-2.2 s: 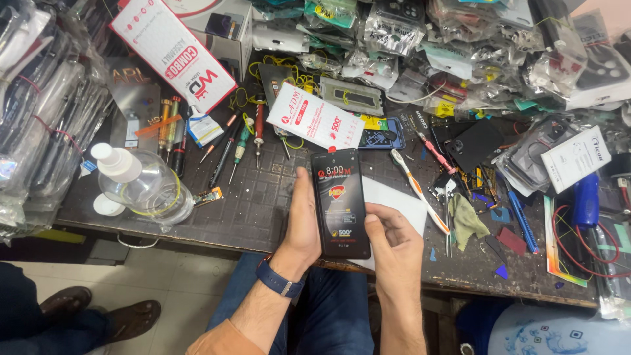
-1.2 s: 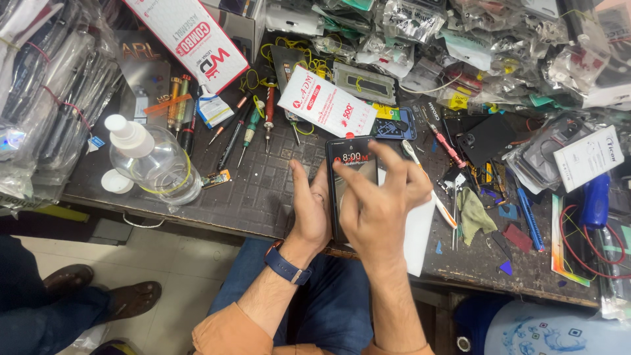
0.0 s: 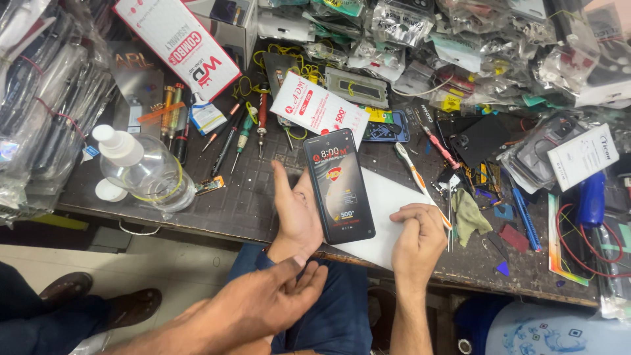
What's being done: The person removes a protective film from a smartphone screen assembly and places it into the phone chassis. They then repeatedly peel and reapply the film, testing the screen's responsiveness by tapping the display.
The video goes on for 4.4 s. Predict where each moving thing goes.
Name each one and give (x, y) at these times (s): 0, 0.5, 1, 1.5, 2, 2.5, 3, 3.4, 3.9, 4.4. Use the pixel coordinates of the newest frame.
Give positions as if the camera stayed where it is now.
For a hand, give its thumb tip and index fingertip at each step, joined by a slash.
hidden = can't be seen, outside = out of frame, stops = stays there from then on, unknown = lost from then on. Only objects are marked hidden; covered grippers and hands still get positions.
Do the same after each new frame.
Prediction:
black smartphone with printed screen film: (339, 186) (317, 181) (307, 209) hidden hidden hidden hidden hidden hidden hidden
left hand: (281, 282)/(308, 268) (277, 270)/(290, 249) (258, 270)/(297, 255) (57, 148)/(214, 167) (361, 190)/(353, 190) (357, 201)/(350, 203) (357, 204)/(350, 206) (356, 207)/(351, 208) (358, 208)/(352, 209) (360, 210)/(354, 211)
right hand: (413, 220)/(396, 216) (410, 218)/(392, 215) (409, 218)/(391, 214) (408, 217)/(391, 214) (408, 219)/(390, 216) (403, 221)/(387, 219) (400, 222)/(386, 220) (397, 226)/(382, 222) stops

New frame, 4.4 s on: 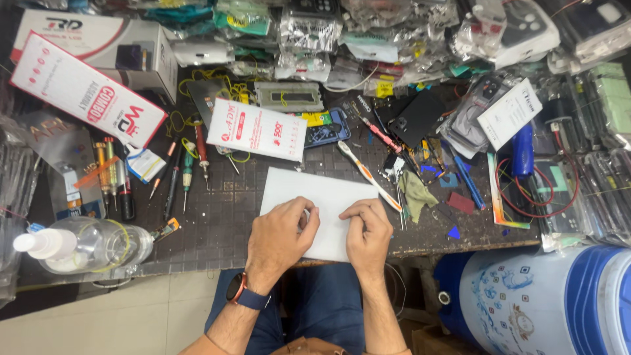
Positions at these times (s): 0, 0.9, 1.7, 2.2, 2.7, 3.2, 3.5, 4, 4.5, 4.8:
bare phone chassis with orange flex cables: (289, 96) (289, 96) (282, 99) (283, 97) (284, 84) (297, 81) (315, 109) (329, 199) (335, 242) (318, 215)
left hand: (316, 211)/(311, 213) (314, 215)/(307, 222) (313, 215)/(305, 223) (314, 215)/(307, 222) (315, 215)/(307, 222) (315, 212)/(307, 219) (314, 214)/(308, 219) (299, 227)/(297, 218) (310, 237)/(320, 224) (308, 241)/(299, 226)
right hand: (358, 217)/(344, 216) (356, 221)/(343, 218) (293, 117)/(288, 86) (304, 115)/(301, 95) (301, 87)/(302, 81) (322, 84)/(325, 80) (343, 107)/(337, 110) (359, 196)/(351, 192) (375, 222)/(351, 238) (369, 249)/(349, 251)

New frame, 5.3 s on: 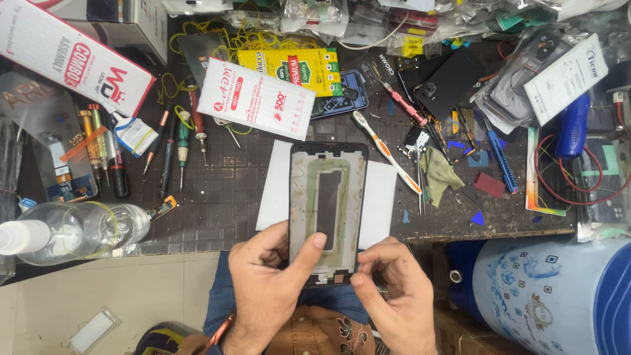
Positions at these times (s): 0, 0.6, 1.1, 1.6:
bare phone chassis with orange flex cables: (327, 212) (329, 219) (339, 243) (339, 242)
left hand: (318, 239)/(317, 228) (320, 247)/(317, 233) (325, 265)/(328, 248) (325, 263)/(323, 244)

